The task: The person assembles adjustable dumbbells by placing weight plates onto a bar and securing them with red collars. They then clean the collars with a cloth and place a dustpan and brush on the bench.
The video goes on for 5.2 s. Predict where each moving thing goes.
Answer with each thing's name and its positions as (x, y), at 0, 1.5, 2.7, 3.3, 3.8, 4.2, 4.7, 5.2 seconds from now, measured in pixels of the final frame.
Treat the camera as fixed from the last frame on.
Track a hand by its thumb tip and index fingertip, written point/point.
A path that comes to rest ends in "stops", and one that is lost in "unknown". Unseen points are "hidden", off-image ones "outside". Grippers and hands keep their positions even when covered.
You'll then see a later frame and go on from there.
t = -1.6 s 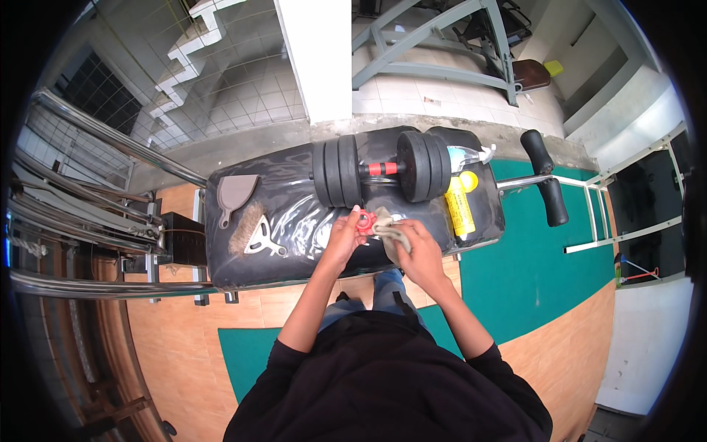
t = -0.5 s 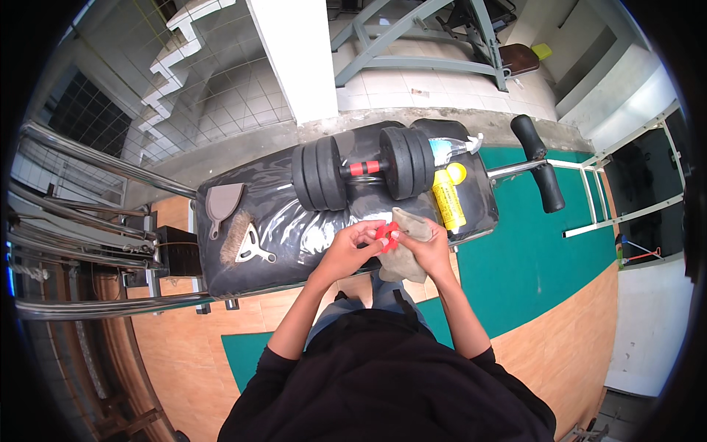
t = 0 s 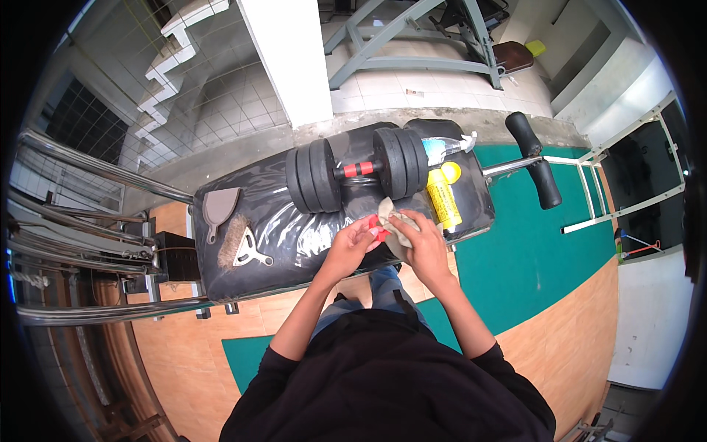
red dumbbell collar: (378, 229) (388, 225) (398, 229) (390, 215) (395, 220) (395, 203) (438, 226) (417, 216)
beige cleaning cloth: (395, 229) (396, 270) (395, 265) (410, 235) (406, 245) (410, 249) (431, 263) (488, 204)
left hand: (374, 230)/(377, 214) (383, 235)/(386, 214) (385, 233)/(391, 224) (384, 224)/(387, 215) (389, 226)/(391, 222) (380, 202)/(392, 204) (429, 236)/(426, 226) (413, 223)/(410, 220)
right hand: (415, 242)/(393, 217) (404, 234)/(394, 231) (412, 229)/(398, 225) (417, 214)/(420, 200) (419, 229)/(417, 208) (423, 237)/(425, 217) (438, 236)/(439, 227) (499, 186)/(504, 184)

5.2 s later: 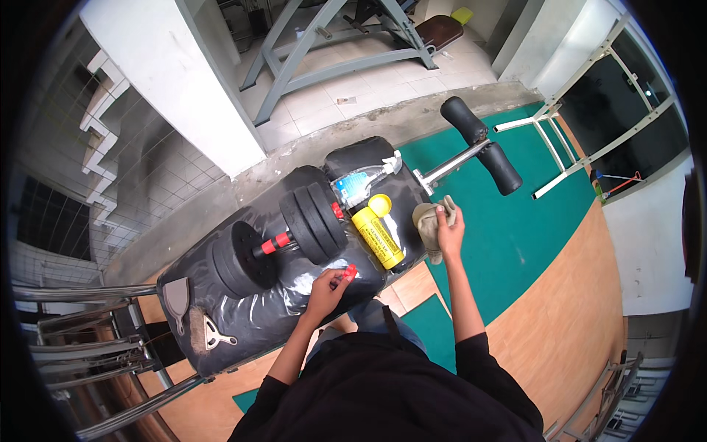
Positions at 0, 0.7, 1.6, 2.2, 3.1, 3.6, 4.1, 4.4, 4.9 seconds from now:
red dumbbell collar: (349, 273) (353, 271) (222, 294) (219, 283) (206, 287) stops
beige cleaning cloth: (432, 227) (403, 226) stops
black weight plate: (223, 266) (223, 266) (223, 266) (223, 266) (219, 268) (221, 263) (199, 287) (196, 317) (218, 338)
left hand: (349, 278)/(347, 274) (352, 280)/(350, 272) (220, 332)/(216, 327) (212, 337)/(213, 333) (248, 284)/(240, 278) (242, 272)/(228, 268) (211, 289)/(196, 288) (203, 315)/(193, 315) (221, 345)/(223, 344)
right hand: (438, 206)/(445, 200) (396, 221)/(405, 209) (226, 291)/(224, 287) (225, 285)/(229, 274) (234, 267)/(238, 229) (232, 263)/(238, 228) (233, 263)/(238, 229) (229, 267)/(236, 231) (231, 300)/(220, 289)

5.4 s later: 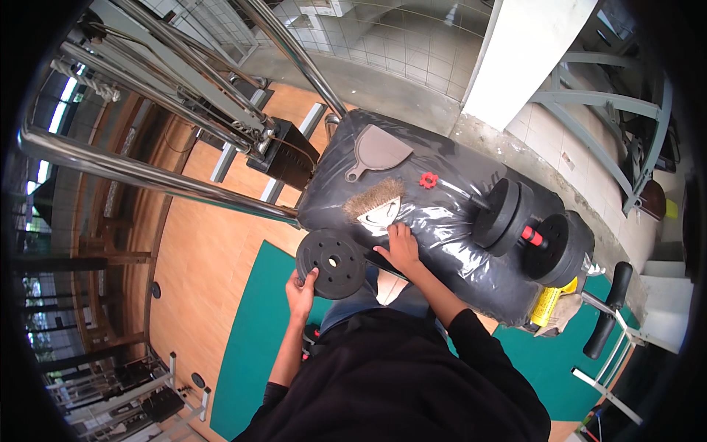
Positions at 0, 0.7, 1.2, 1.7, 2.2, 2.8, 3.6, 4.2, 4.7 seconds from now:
black weight plate: (331, 263) (387, 214) (391, 209) stops
small white hand brush: (378, 210) (438, 271) (421, 245) (418, 239) (356, 206) (365, 203) (342, 224) (390, 224) (423, 231)
gray-brown dustpan: (379, 150) (379, 150) (379, 150) (373, 152) (332, 235) (347, 238) stops
left hand: (314, 270)/(312, 268) (370, 210)/(371, 205) (367, 174)/(350, 169) (366, 169)/(367, 176) (317, 251)/(319, 253) (337, 255)/(339, 255) (336, 251)/(338, 252) stops
right hand: (379, 245)/(389, 231) (434, 305)/(445, 297) (436, 283)/(440, 281) (448, 260)/(449, 260) (364, 227)/(369, 223) (378, 226)/(374, 219) (369, 240)/(368, 237) (395, 250)/(395, 245) (432, 250)/(436, 241)

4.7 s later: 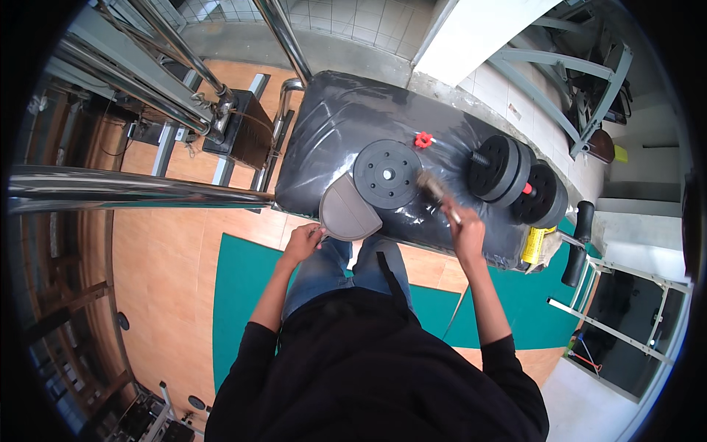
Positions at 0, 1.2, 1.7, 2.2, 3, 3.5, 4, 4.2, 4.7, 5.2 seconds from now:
black weight plate: (388, 173) (388, 173) (388, 173) (388, 173) (388, 173) (388, 173) (386, 173) (388, 173) (372, 141) (382, 155)
small white hand brush: (436, 193) (380, 201) (402, 182) (390, 143) (453, 196) stops
gray-brown dustpan: (347, 211) (349, 209) (347, 213) (345, 211) (347, 209) (346, 209) (346, 210) (344, 211) (323, 211) (327, 206)
left hand: (324, 231)/(323, 229) (325, 227)/(324, 228) (326, 226)/(325, 228) (324, 225)/(323, 228) (319, 223)/(318, 225) (317, 224)/(315, 225) (319, 227)/(320, 229) (319, 229)/(321, 231) (304, 235)/(308, 238) (305, 228)/(308, 229)
right hand: (443, 210)/(444, 202) (381, 187)/(381, 186) (400, 149)/(413, 155) (396, 143)/(398, 140) (435, 217)/(435, 212) (434, 221)/(434, 208) (385, 180)/(417, 162) (391, 170)/(408, 155) (379, 156)/(376, 145) (394, 173)/(394, 164)

